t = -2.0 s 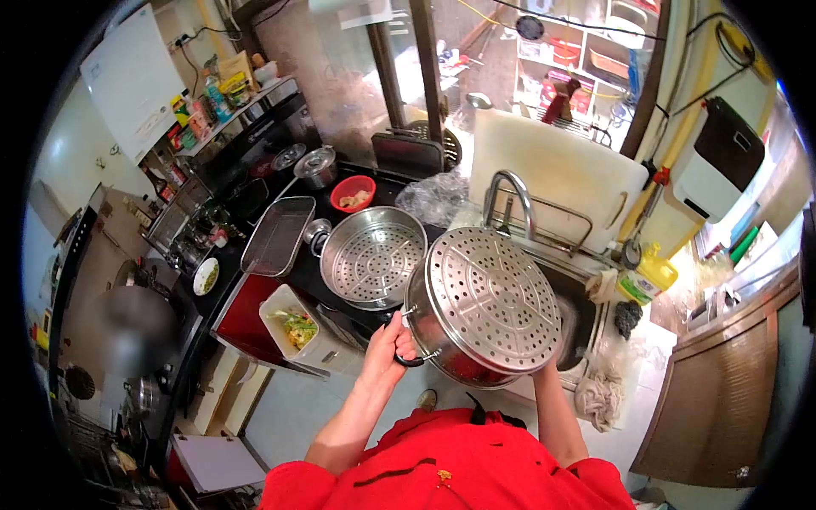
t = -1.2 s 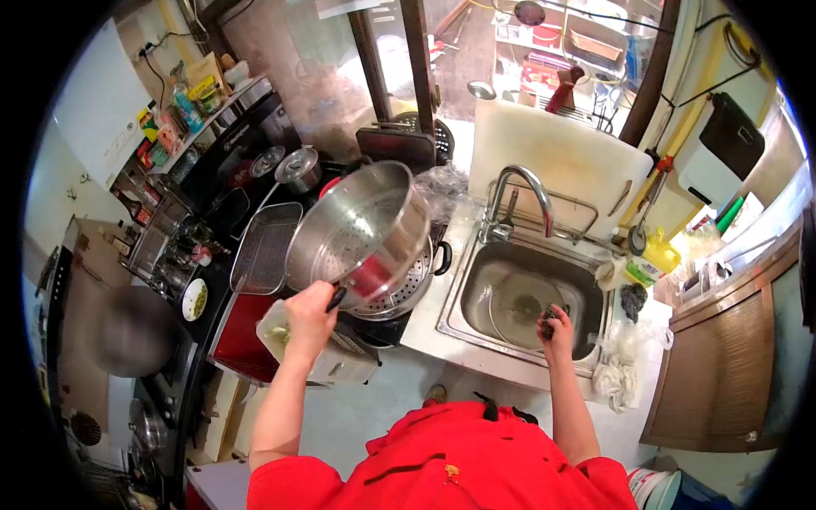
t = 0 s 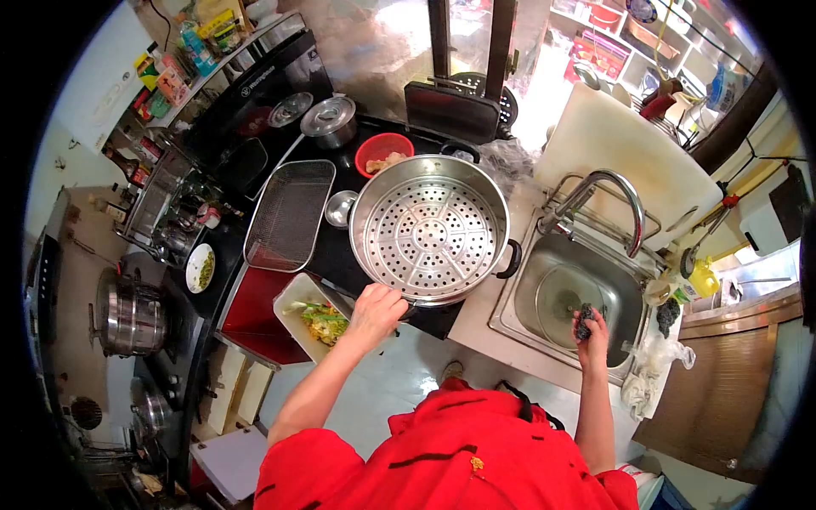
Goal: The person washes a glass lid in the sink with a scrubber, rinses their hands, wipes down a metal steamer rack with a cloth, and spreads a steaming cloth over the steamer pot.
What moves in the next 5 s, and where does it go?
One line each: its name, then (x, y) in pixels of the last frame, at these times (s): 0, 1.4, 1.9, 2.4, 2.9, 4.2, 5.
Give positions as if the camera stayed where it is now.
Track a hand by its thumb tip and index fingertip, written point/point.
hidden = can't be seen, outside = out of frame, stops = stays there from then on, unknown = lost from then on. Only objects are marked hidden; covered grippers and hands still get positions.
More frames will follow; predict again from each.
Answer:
dark steel wool scrubber: (584, 321) (602, 340) (607, 329) (600, 327) hidden (616, 328) (634, 271)
left hand: (403, 315)/(396, 311) (543, 306)/(539, 283) (536, 315)/(522, 303) (534, 314)/(532, 312) (528, 316)/(527, 308) (531, 309)/(529, 294) (540, 315)/(542, 308)
right hand: (587, 321)/(589, 306) (606, 336)/(605, 329) (607, 334)/(605, 331) (602, 331)/(600, 328) (594, 335)/(590, 326) (626, 337)/(622, 329) (634, 273)/(638, 270)

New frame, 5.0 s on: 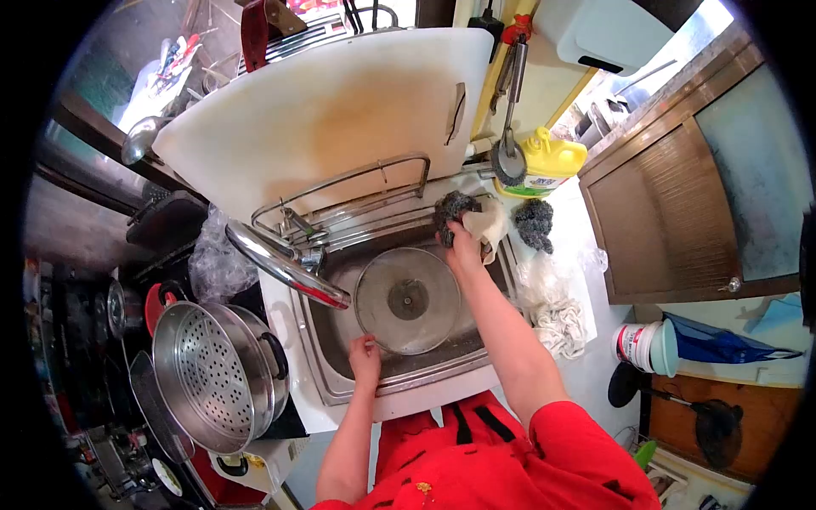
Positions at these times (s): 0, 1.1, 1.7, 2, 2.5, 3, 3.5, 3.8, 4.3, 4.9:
dark steel wool scrubber: (453, 212) (454, 187) stops
dark steel wool scrubber: (534, 224) (528, 215) (406, 333) (365, 309) (432, 324) (430, 269) (387, 293) (358, 309) (458, 273) (365, 321)
left hand: (373, 347)/(372, 338) (377, 342)/(363, 332) (373, 336)/(367, 330) (376, 338)/(375, 331) (383, 334)/(380, 328) (386, 334)/(379, 327) (386, 337)/(377, 324) (384, 332)/(376, 325) (385, 331)/(380, 326) (337, 323)/(370, 320)
right hand: (447, 222)/(452, 212) (530, 241)/(524, 225) (424, 348)/(415, 340) (380, 320)/(371, 313) (443, 333)/(441, 326) (437, 276)/(435, 266) (387, 284)/(388, 270) (360, 316)/(358, 302) (453, 279)/(461, 265) (366, 332)/(367, 313)

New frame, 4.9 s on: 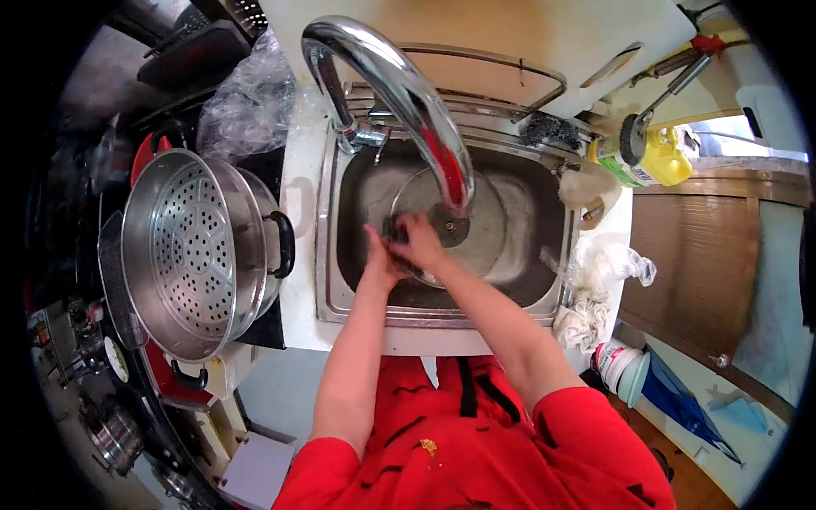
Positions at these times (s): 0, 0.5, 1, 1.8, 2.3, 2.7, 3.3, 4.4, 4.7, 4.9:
glass lid with wooden knob: (450, 227) (450, 226) (448, 224) (453, 234) (434, 234) (442, 227) (440, 231) (439, 235) (442, 231) (441, 242)
dark steel wool scrubber: (395, 233) (452, 272) (484, 235) (525, 249) (504, 251) (483, 249) (392, 160) (419, 192) (385, 251) (417, 196)
left hand: (363, 225)/(398, 233) (402, 234)/(406, 238) (405, 247)/(404, 243) (448, 269)/(462, 259) (409, 283)/(374, 250) (384, 248)/(397, 243) (384, 248)/(390, 239) (399, 253)/(399, 243) stops
right hand: (394, 247)/(401, 225) (459, 286)/(451, 272) (493, 246)/(483, 238) (532, 239)/(534, 227) (499, 249)/(505, 227) (485, 254)/(486, 230) (413, 156)/(389, 143) (427, 191)/(414, 177) (396, 246)/(375, 236) (422, 198)/(408, 183)

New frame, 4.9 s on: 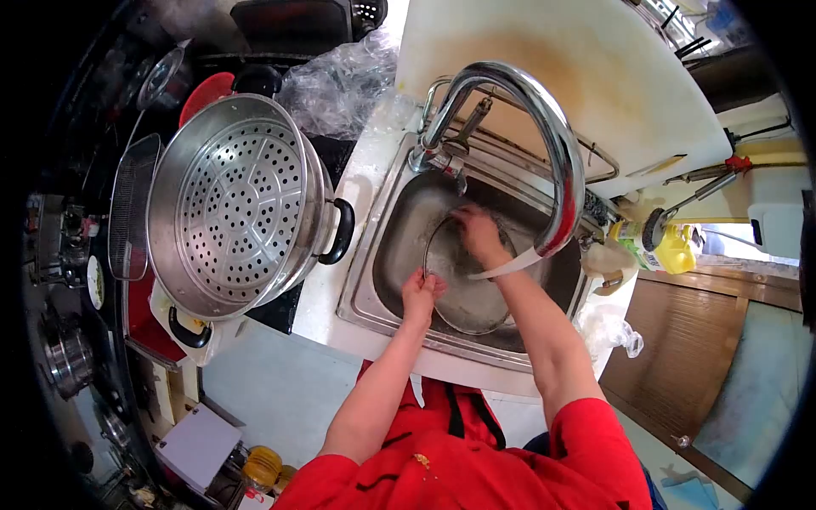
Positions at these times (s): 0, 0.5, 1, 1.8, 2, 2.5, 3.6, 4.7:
glass lid with wooden knob: (469, 275) (474, 277) (472, 276) (476, 269) (465, 263) (462, 266) (464, 257) (460, 256)
dark steel wool scrubber: (458, 228) (454, 228) (451, 229) (454, 306) (491, 321) (516, 303) (504, 302) (507, 281)
left hand: (431, 275)/(434, 271) (427, 271)/(431, 268) (429, 268)/(435, 266) (426, 262)/(443, 269) (416, 260)/(433, 263) (409, 266)/(427, 270) (426, 284)/(438, 287) (445, 293)/(444, 289)
right hand: (462, 232)/(453, 215) (509, 257)/(508, 244) (457, 224)/(445, 212) (460, 316)/(448, 305) (487, 329)/(475, 320) (522, 305)/(516, 293) (508, 301)/(506, 289) (513, 269)/(509, 262)

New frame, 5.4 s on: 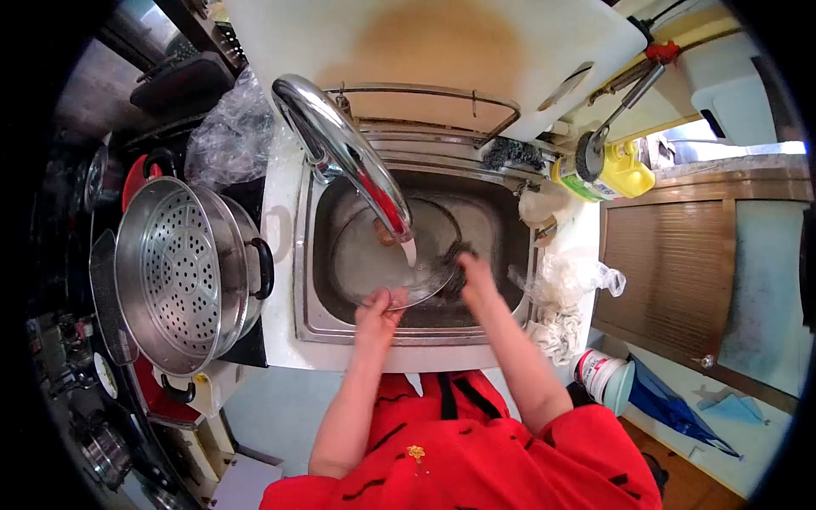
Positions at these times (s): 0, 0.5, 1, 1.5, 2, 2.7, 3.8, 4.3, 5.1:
glass lid with wooden knob: (396, 251) (395, 254) (397, 259) (406, 260) (388, 252) (426, 244) (396, 253) (395, 253) (402, 249)
dark steel wool scrubber: (454, 268) (455, 257) (478, 250) (484, 249) (481, 263) (487, 276) (392, 203) (391, 206) (370, 261)
left hand: (382, 291)/(382, 287) (368, 287)/(367, 282) (375, 295)/(370, 280) (391, 305)/(391, 279) (386, 303)/(394, 292) (371, 284)/(339, 248) (366, 291)/(357, 260) (367, 291)/(356, 260) (361, 260)/(367, 259)
right hand: (457, 256)/(455, 249) (462, 243)/(457, 242) (477, 247)/(484, 226) (489, 255)/(490, 232) (482, 245)/(479, 234) (491, 276)/(481, 250) (400, 205)/(397, 189) (403, 210)/(396, 199) (369, 246)/(365, 230)

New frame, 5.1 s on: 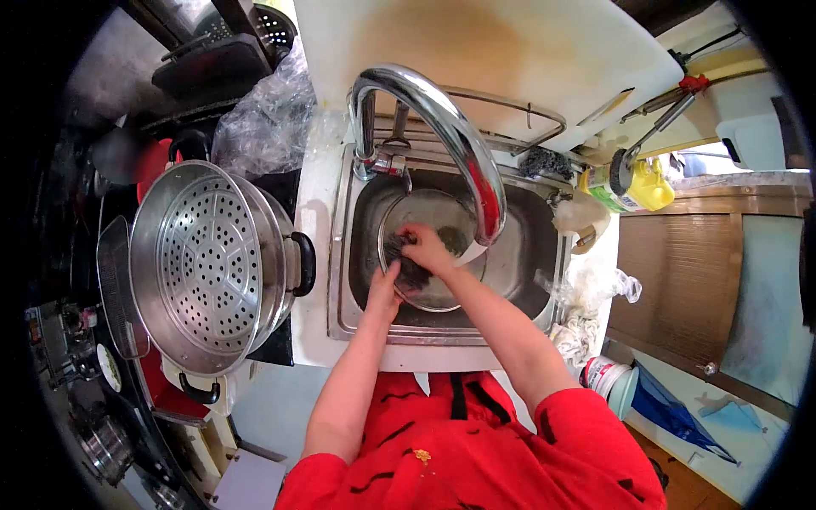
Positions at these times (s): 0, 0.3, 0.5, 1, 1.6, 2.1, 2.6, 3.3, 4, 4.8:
glass lid with wooden knob: (433, 250) (451, 247) (451, 247) (451, 247) (451, 247) (451, 247) (449, 250) (465, 285) (475, 286) (465, 294)
dark steel wool scrubber: (405, 260) (474, 274) (474, 273) (440, 257) (454, 277) (515, 280) (589, 235) stops
left hand: (397, 259)/(401, 259) (415, 250)/(394, 225) (464, 236)/(462, 231) (462, 215)/(458, 198) (414, 198)/(424, 184) (399, 268)/(389, 241) (414, 272)/(406, 267) (412, 299)/(410, 292) (366, 302)/(359, 284) (381, 338)/(381, 323)
right hand: (406, 245)/(402, 229) (480, 267)/(481, 252) (490, 270)/(488, 249) (471, 262)/(480, 241) (473, 292)/(467, 281) (545, 286)/(540, 278) (615, 258)/(624, 234) (479, 342)/(474, 322) (533, 325)/(523, 314) (545, 334)/(535, 324)

